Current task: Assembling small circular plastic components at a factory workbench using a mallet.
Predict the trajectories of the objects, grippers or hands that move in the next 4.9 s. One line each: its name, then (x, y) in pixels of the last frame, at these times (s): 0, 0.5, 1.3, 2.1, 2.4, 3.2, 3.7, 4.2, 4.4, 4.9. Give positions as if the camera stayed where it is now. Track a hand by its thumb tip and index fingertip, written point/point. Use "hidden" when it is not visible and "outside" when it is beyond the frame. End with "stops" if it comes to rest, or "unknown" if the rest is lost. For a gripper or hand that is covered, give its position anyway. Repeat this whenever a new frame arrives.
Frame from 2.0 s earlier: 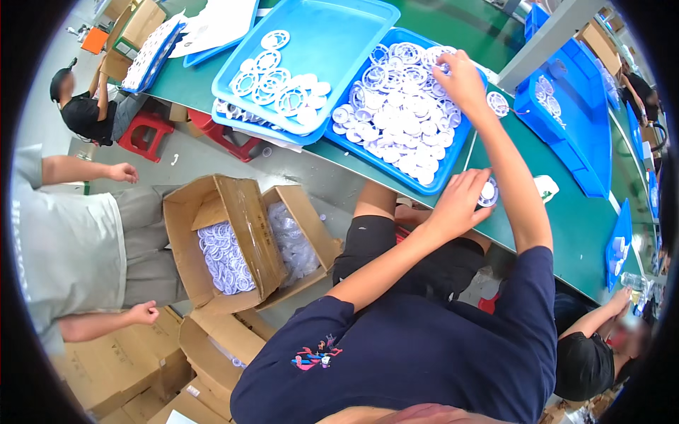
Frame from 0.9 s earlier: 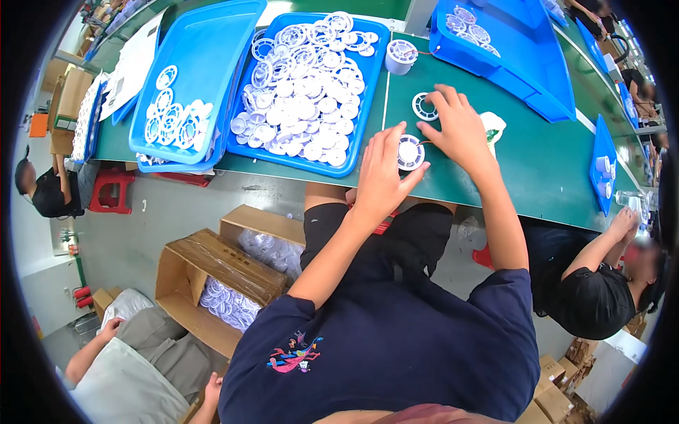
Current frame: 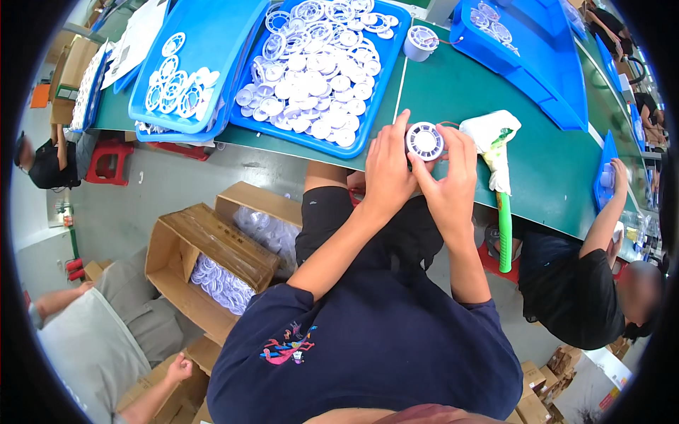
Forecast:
white cylindrical fan housing with wire: (423, 144) (430, 140) (417, 143) (424, 148) (427, 147) (440, 139) (437, 140) (434, 139) (438, 140) (440, 142)
white spoked plastic ring: (424, 141) (427, 143) (424, 140) (429, 146) (432, 146) (444, 137) (445, 137) (444, 136) (449, 138) (449, 140)
white-wrapped mallet with green handle: (496, 161) (496, 161) (496, 161) (496, 161) (496, 161) (495, 173) (495, 178) (477, 168) (505, 170) (502, 140)
left hand: (431, 158)/(405, 111) (426, 149)/(415, 121) (427, 158)/(403, 120) (434, 162)/(411, 124) (438, 163)/(414, 125) (448, 158)/(434, 119) (444, 158)/(424, 109) (441, 158)/(423, 112) (444, 160)/(427, 110) (440, 157)/(421, 108)
right hand: (415, 160)/(438, 129) (423, 148)/(440, 124) (404, 155)/(432, 130) (413, 163)/(437, 136) (415, 162)/(438, 135) (477, 182)/(479, 177) (478, 178)/(472, 178) (466, 174)/(466, 169) (495, 174)/(481, 171) (501, 144)/(482, 145)

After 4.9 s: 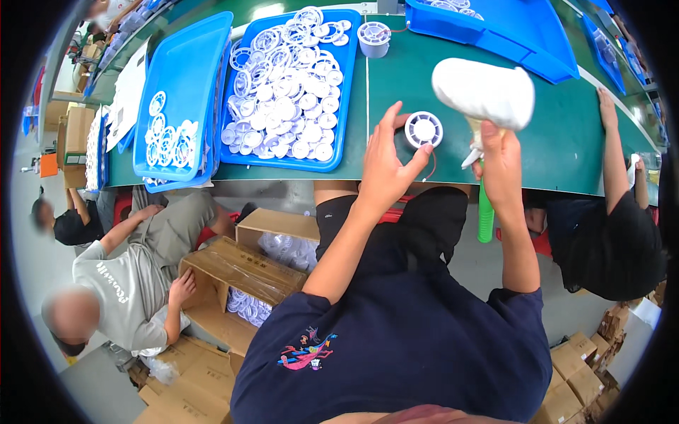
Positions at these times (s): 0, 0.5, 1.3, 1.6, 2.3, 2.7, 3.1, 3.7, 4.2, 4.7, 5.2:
white cylindrical fan housing with wire: (422, 132) (429, 134) (510, 120) (533, 117) (533, 117) (533, 117) (533, 117) hidden hidden hidden hidden
white spoked plastic ring: (423, 129) (427, 133) (500, 117) (521, 113) (521, 113) hidden hidden hidden hidden hidden hidden
white-wrapped mallet with green handle: (482, 114) (468, 123) (497, 120) (478, 125) (509, 127) (532, 135) stops
white cylindrical fan housing with wire: (373, 39) (373, 39) (373, 39) (373, 39) (373, 39) (373, 39) (372, 35) (395, 128) stops
left hand: (426, 147)/(395, 104) (431, 149)/(405, 104) (509, 127)/(507, 112) (432, 136)/(430, 124) (416, 133)/(413, 121) (410, 135)/(410, 124) (391, 123)/(382, 105) (406, 139)/(389, 99) (407, 136)/(385, 92) (419, 139)/(381, 99) (407, 137)/(386, 102)
right hand: (481, 119)/(466, 125) (476, 119)/(463, 132) (493, 137)/(497, 122) (479, 144)/(488, 118) (513, 139)/(524, 123) (491, 124)/(512, 113) (368, 54)/(375, 26) (420, 136)/(418, 126) (444, 104)/(450, 92) (319, 136)/(311, 124) (416, 121)/(412, 111)

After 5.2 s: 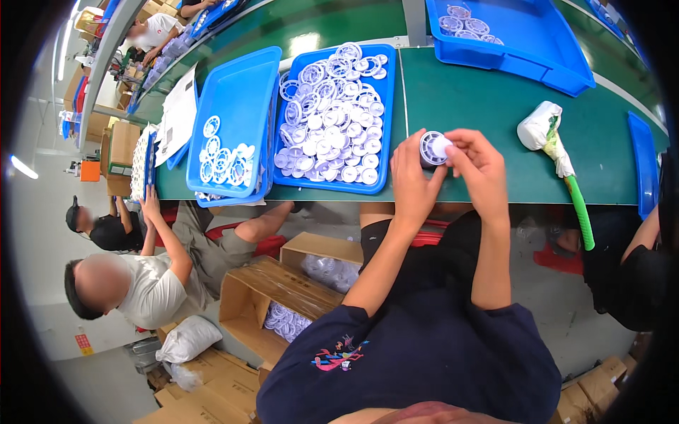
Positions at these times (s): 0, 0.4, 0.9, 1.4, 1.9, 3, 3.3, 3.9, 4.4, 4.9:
white spoked plastic ring: hidden hidden hidden hidden (352, 75) (494, 157) (489, 163) (486, 158) (433, 154) (438, 156)
left hand: (442, 162)/(422, 130) (443, 164)/(425, 131) (440, 163)/(426, 131) (442, 166)/(428, 131) (445, 162)/(420, 134) (454, 164)/(429, 129) (447, 164)/(415, 133) (449, 166)/(418, 127) (451, 171)/(415, 128) (451, 172)/(418, 130)
right hand: (448, 146)/(445, 137) (449, 151)/(446, 143) (445, 160)/(450, 148) (446, 160)/(449, 149) (348, 83)/(346, 79) (503, 165)/(508, 176) (485, 172)/(498, 152) (480, 170)/(499, 148) (425, 172)/(444, 141) (427, 170)/(448, 144)

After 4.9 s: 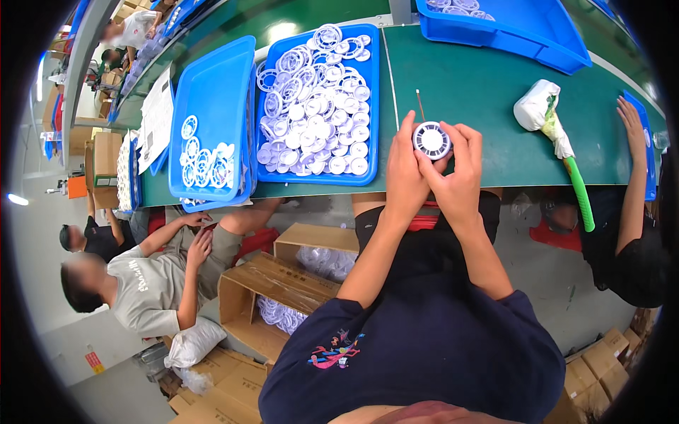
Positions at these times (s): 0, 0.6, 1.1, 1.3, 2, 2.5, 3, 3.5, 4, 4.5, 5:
white-wrapped mallet with green handle: (555, 130) (555, 130) (555, 130) (549, 129) (506, 164) (504, 162) (520, 147) (505, 122) (465, 131) (540, 147) (502, 134)
white cylindrical fan housing with wire: (432, 143) (430, 145) (433, 148) (433, 150) (433, 147) (439, 146) (442, 146) (442, 151) (445, 151) (504, 78) hidden
small white plastic disc: (431, 140) (430, 142) (433, 141) (435, 144) (434, 141) (439, 140) (440, 142) (437, 145) (440, 147) (445, 93) (498, 75)
white spoked plastic ring: (432, 140) (430, 142) (434, 143) (434, 147) (433, 144) (441, 144) (445, 144) (442, 149) (447, 151) (504, 75) hidden
left hand: (446, 156)/(409, 113) (448, 156)/(414, 116) (445, 157)/(425, 123) (447, 159)/(429, 122) (444, 156)/(413, 111) (443, 159)/(419, 117) (445, 161)/(419, 115) (444, 164)/(418, 114) (443, 162)/(414, 113) (455, 108)/(425, 81) (486, 45)/(480, 30)
right hand: (421, 156)/(442, 127) (421, 157)/(443, 130) (521, 123)/(550, 100) (535, 133)/(555, 115) (482, 172)/(485, 158) (494, 164)/(492, 158) (501, 155)/(496, 152) (488, 126)/(487, 134) (463, 121)/(457, 141) (513, 164)/(530, 148) (472, 155)/(489, 130)

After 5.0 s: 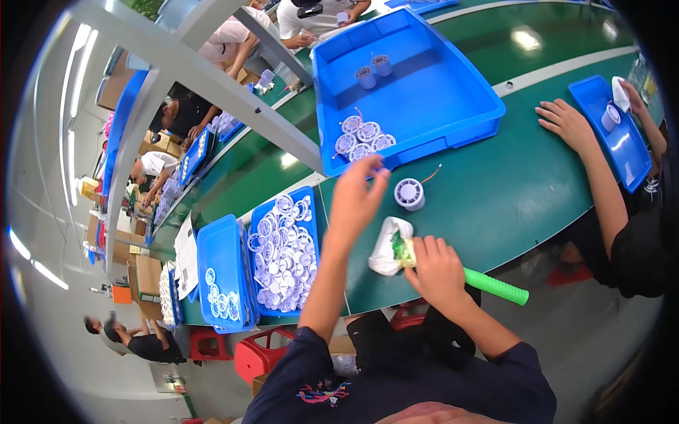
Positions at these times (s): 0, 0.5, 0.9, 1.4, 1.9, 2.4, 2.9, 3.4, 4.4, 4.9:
white-wrapped mallet with green handle: (408, 254) (394, 242) (391, 238) (398, 236) (402, 239) (399, 238) (395, 237) (416, 209) (425, 211) (425, 211)
bunch of four white fan housings: (358, 139) (358, 139) (361, 128) (360, 132) (364, 136) (353, 119) (319, 231) (326, 258) (341, 251) (341, 251)
left hand: (387, 172)/(381, 157) (347, 142)/(351, 123) (350, 141)/(355, 124) (356, 144)/(358, 123) (364, 146)/(371, 128) (348, 123)/(357, 103) (306, 236)/(329, 216) (317, 268)/(332, 253) (251, 368)/(260, 344) outside/(222, 407)
right hand: (411, 268)/(419, 242) (387, 249)/(393, 238) (386, 246)/(395, 231) (388, 247)/(399, 233) (393, 247)/(404, 233) (389, 245)/(400, 233) (393, 245)/(403, 231) (405, 215)/(419, 200) (456, 414)/(469, 390) (547, 377)/(555, 358)

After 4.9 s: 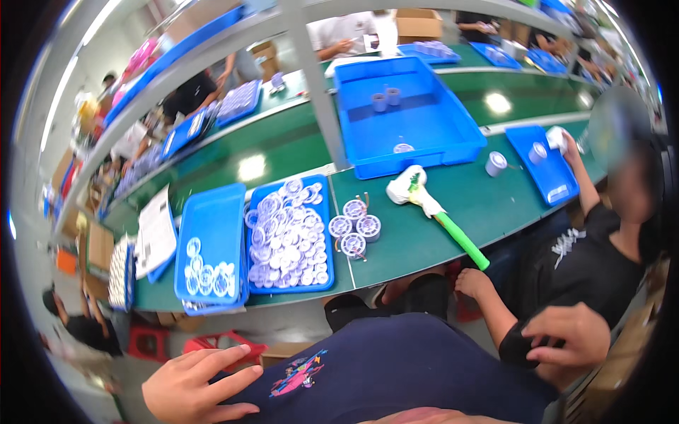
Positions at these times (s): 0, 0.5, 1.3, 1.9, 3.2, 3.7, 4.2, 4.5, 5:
left hand: (246, 408)/(258, 367) outside/(257, 423) outside outside outside outside unknown
right hand: (532, 325)/(533, 310) (579, 336)/(576, 321) (544, 399)/(532, 397) (567, 415)/(551, 402) outside/(518, 423) (569, 382)/(522, 402) (593, 338)/(548, 365) (599, 344)/(558, 372) (522, 244)/(505, 259)

